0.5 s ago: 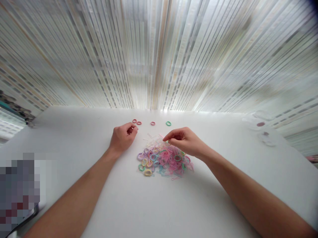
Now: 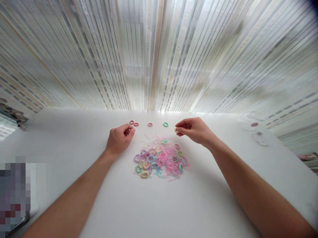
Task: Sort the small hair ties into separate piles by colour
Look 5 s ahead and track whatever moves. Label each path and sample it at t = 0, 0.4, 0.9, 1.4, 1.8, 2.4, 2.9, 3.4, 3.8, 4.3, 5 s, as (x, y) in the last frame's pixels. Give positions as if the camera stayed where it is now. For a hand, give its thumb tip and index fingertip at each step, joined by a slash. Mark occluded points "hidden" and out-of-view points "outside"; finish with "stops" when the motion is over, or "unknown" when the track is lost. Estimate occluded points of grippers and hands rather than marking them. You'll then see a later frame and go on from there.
yellow hair tie: (176, 130) (185, 123) (181, 123) stops
right hand: (175, 130)/(176, 129) (185, 122)/(185, 122) (182, 122)/(182, 123) (182, 123)/(181, 123) (184, 124)/(184, 121) (179, 126)/(183, 121) stops

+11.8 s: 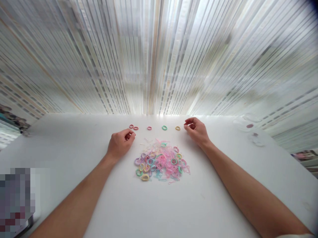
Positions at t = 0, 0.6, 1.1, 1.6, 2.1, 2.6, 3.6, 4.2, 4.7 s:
green hair tie: (174, 161) (174, 161) (174, 161) (174, 161) (174, 162) (174, 161) (173, 153) (171, 153) (174, 127)
left hand: (134, 134)/(134, 137) (134, 135)/(135, 137) (135, 135)/(135, 137) (135, 135)/(135, 137) (135, 135)/(135, 137) (135, 135)/(135, 137) (170, 156)/(170, 151) (171, 155)/(170, 157) (139, 138)/(138, 141)
right hand: (185, 126)/(186, 122) (191, 128)/(191, 126) (188, 145)/(188, 146) (185, 159)/(183, 161) (182, 163)/(176, 167) (181, 166)/(175, 169) (175, 151)/(175, 154) (172, 159)/(172, 155) (176, 127)/(175, 128)

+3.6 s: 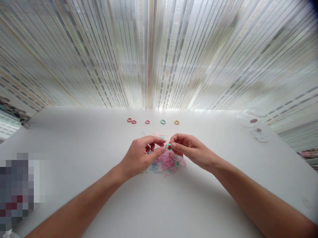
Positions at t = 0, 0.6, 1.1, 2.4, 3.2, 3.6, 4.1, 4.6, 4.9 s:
green hair tie: (168, 146) (167, 147) (172, 121) (165, 126) stops
left hand: (165, 149)/(166, 144) (166, 148)/(166, 151) (136, 132)/(136, 135) (136, 132)/(136, 134) (136, 132)/(136, 133) (135, 132)/(135, 133) (133, 133)/(130, 136) stops
right hand: (170, 145)/(171, 148) (167, 152)/(168, 148) (175, 121)/(174, 122) (168, 123)/(167, 125) (167, 125)/(166, 127) (174, 126)/(175, 128) (179, 138)/(179, 139) (178, 152)/(176, 150) (179, 153)/(177, 151)

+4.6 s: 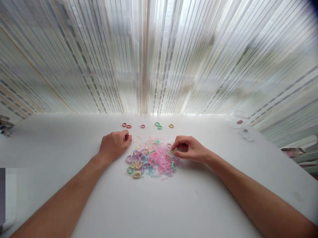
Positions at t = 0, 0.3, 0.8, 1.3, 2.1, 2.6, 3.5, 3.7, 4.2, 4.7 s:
yellow hair tie: (172, 151) (172, 153) (172, 153) (173, 145) (177, 139) (176, 137) (182, 129) (186, 117) (179, 125) (176, 125)
right hand: (175, 154)/(173, 153) (176, 155)/(174, 154) (174, 156)/(173, 156) (174, 146)/(177, 147) (176, 137)/(178, 139) (176, 135)/(177, 136) (181, 127)/(182, 128) (185, 118)/(185, 119) (180, 124)/(180, 125) (179, 125)/(179, 125)

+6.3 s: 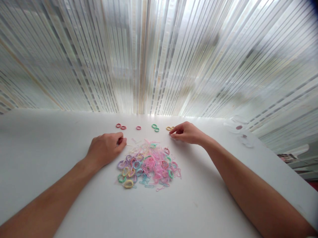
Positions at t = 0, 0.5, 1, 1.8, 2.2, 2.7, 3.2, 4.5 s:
right hand: (173, 136)/(170, 136) (175, 128)/(175, 131) (177, 124)/(177, 130) (174, 140)/(175, 145) (173, 141)/(174, 146) (170, 147)/(172, 150) (169, 151)/(170, 152) (172, 150)/(175, 151)

